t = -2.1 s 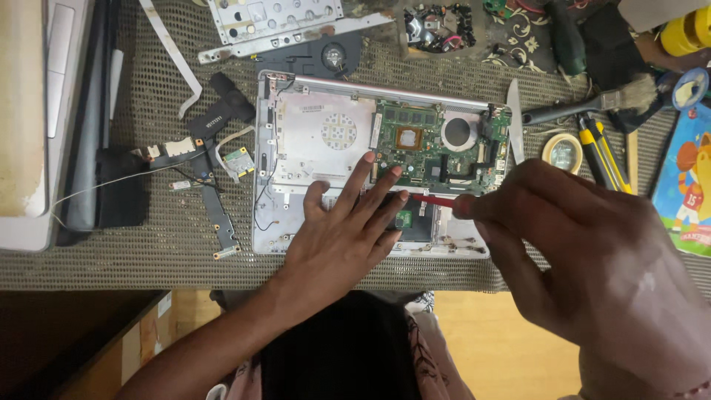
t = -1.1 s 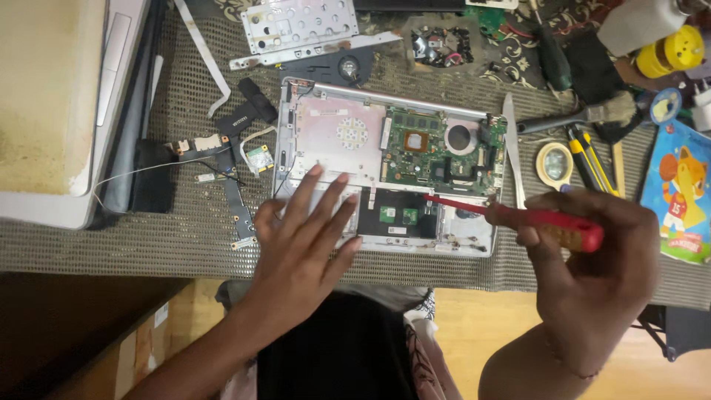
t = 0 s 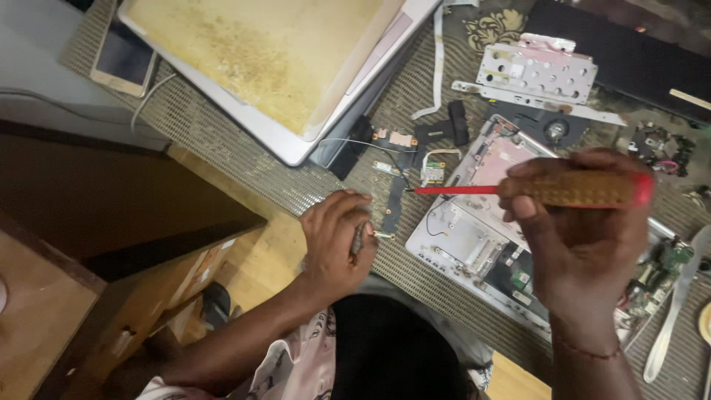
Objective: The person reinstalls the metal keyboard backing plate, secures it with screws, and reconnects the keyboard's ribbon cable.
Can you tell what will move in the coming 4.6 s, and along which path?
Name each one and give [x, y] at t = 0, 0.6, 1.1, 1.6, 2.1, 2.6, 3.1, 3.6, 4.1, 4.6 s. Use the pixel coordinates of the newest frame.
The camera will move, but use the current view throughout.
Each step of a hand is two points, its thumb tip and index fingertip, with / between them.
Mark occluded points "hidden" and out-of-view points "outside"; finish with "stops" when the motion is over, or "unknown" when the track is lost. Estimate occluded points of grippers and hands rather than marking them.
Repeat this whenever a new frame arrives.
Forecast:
red screwdriver with amber grip: [531, 190] [449, 170] [440, 174] [483, 178] [496, 181] [494, 182] [504, 188] [492, 185] [472, 180] [510, 186]
left hand: [371, 237]/[371, 226] [367, 235]/[370, 226] [367, 235]/[371, 225] [367, 234]/[369, 223] [374, 219]/[383, 209] [388, 223]/[384, 205] [384, 220]/[386, 217] [367, 200]/[372, 191] [368, 199]/[372, 184] [371, 206]/[375, 188]
right hand: [517, 203]/[579, 169] [438, 187]/[478, 152] [432, 190]/[467, 158] [493, 186]/[525, 155] [514, 190]/[543, 153] [512, 193]/[543, 157] [522, 199]/[556, 163] [492, 198]/[536, 169] [470, 196]/[509, 168] [520, 196]/[560, 172]

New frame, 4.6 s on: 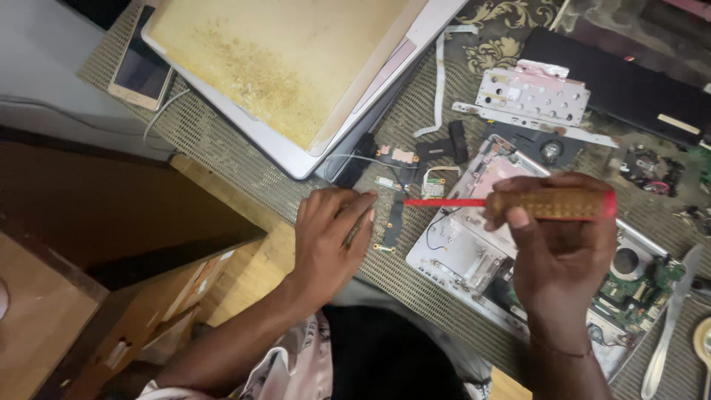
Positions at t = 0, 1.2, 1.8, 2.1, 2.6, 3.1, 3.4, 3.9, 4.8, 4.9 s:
red screwdriver with amber grip: [507, 203] [682, 345] [639, 310] [635, 307] [637, 310] [652, 321] stops
left hand: [373, 220]/[377, 203] [517, 290]/[524, 271] [502, 288]/[520, 259] [491, 287]/[519, 260] [488, 287]/[524, 262] [488, 290]/[519, 264] [490, 287]/[529, 264] stops
right hand: [516, 214]/[553, 192] [707, 365]/outside [660, 327]/[697, 324] [655, 326]/[691, 323] [650, 325]/[696, 326] [666, 339]/outside [660, 335]/[710, 333] stops

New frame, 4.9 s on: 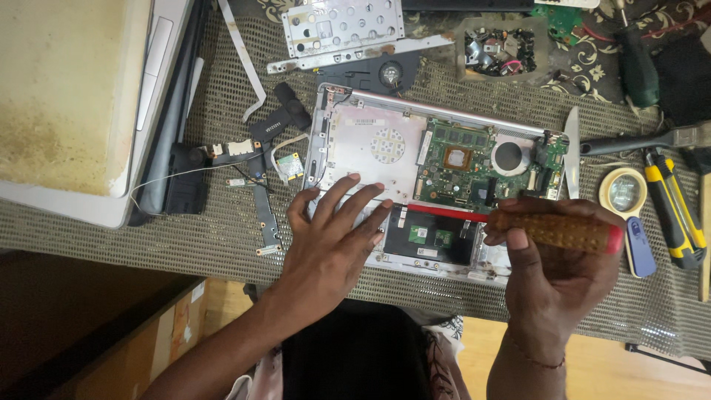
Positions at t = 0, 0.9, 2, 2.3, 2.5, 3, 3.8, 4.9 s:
red screwdriver with amber grip: [513, 223] [510, 223] [504, 234] [499, 236] [493, 223] [471, 218] [419, 222] [422, 216]
right hand: [519, 238]/[567, 217] [515, 242]/[564, 218] [497, 247]/[585, 228] [480, 245]/[580, 226] [473, 234]/[542, 198] [477, 235]/[460, 203] [423, 244]/[452, 221] [458, 247]/[422, 219]

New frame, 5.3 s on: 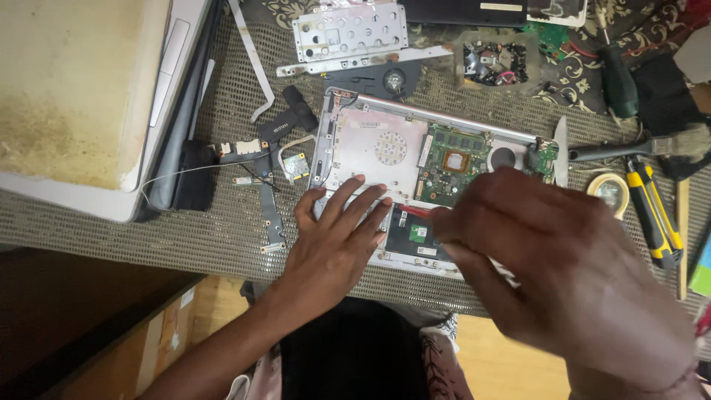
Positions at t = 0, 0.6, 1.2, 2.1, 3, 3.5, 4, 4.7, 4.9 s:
red screwdriver with amber grip: [429, 216] [438, 222] [464, 233] [607, 227] [591, 231] [575, 223] [625, 200] [645, 187] [644, 188]
perforated metal backing plate: [351, 36] [351, 36] [351, 36] [351, 36] [351, 36] [351, 36] [351, 36] [351, 36] [365, 30]
left hand: [379, 243]/[390, 210] [379, 243]/[390, 213] [375, 247]/[387, 218] [398, 286]/[420, 259] [373, 299]/[394, 263] [381, 321]/[392, 304] [309, 219]/[312, 182] [338, 82]/[334, 14] [340, 86]/[341, 19]
right hand: [446, 247]/[431, 236] [427, 240]/[432, 234] [442, 245]/[489, 196] [673, 245]/outside [658, 250]/[668, 251] [635, 248]/[604, 242] [668, 249]/[644, 232] [657, 240]/[682, 242] [658, 234]/[685, 243]

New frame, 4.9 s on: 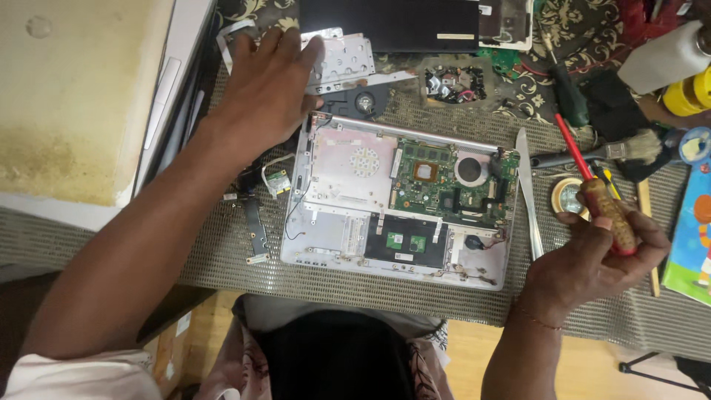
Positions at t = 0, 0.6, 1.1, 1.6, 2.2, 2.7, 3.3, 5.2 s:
red screwdriver with amber grip: [592, 184] [586, 184] [584, 185] [583, 185] [576, 184] [572, 184] [576, 183] hidden
perforated metal backing plate: [339, 60] [338, 61] [343, 60] [347, 84] [348, 86] [346, 90] [426, 241] [398, 242]
left hand: [318, 107]/[316, 52] [322, 106]/[323, 24] [326, 103]/[338, 17] [343, 67]/[342, 27] [331, 103]/[319, 58] [327, 70]/[322, 62] [413, 219]/[407, 210] [326, 269]/[330, 256]
right hand: [608, 225]/[633, 232] [602, 221]/[631, 226] [600, 223]/[626, 222] [601, 231]/[629, 223] [598, 227]/[623, 224] stops

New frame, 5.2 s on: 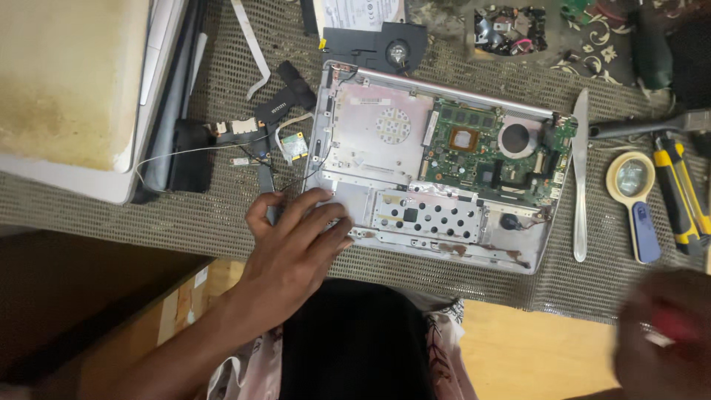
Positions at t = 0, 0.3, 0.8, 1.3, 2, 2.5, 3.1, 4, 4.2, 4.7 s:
red screwdriver with amber grip: hidden [544, 286] [538, 284] [539, 289] [543, 294] [601, 241] [595, 183] [595, 94] [594, 95] [641, 139]
perforated metal backing plate: [427, 219] [426, 219] [424, 220] [424, 222] [427, 222] [469, 158] [459, 109] [450, 105] stops
left hand: [346, 247]/[351, 233] [346, 249]/[351, 237] [334, 249]/[347, 245] [340, 252]/[347, 242] [336, 251]/[349, 241] [367, 175]/[378, 171] [366, 139]/[371, 118] [244, 208]/[232, 178] [266, 219]/[256, 186] [273, 226]/[269, 197]

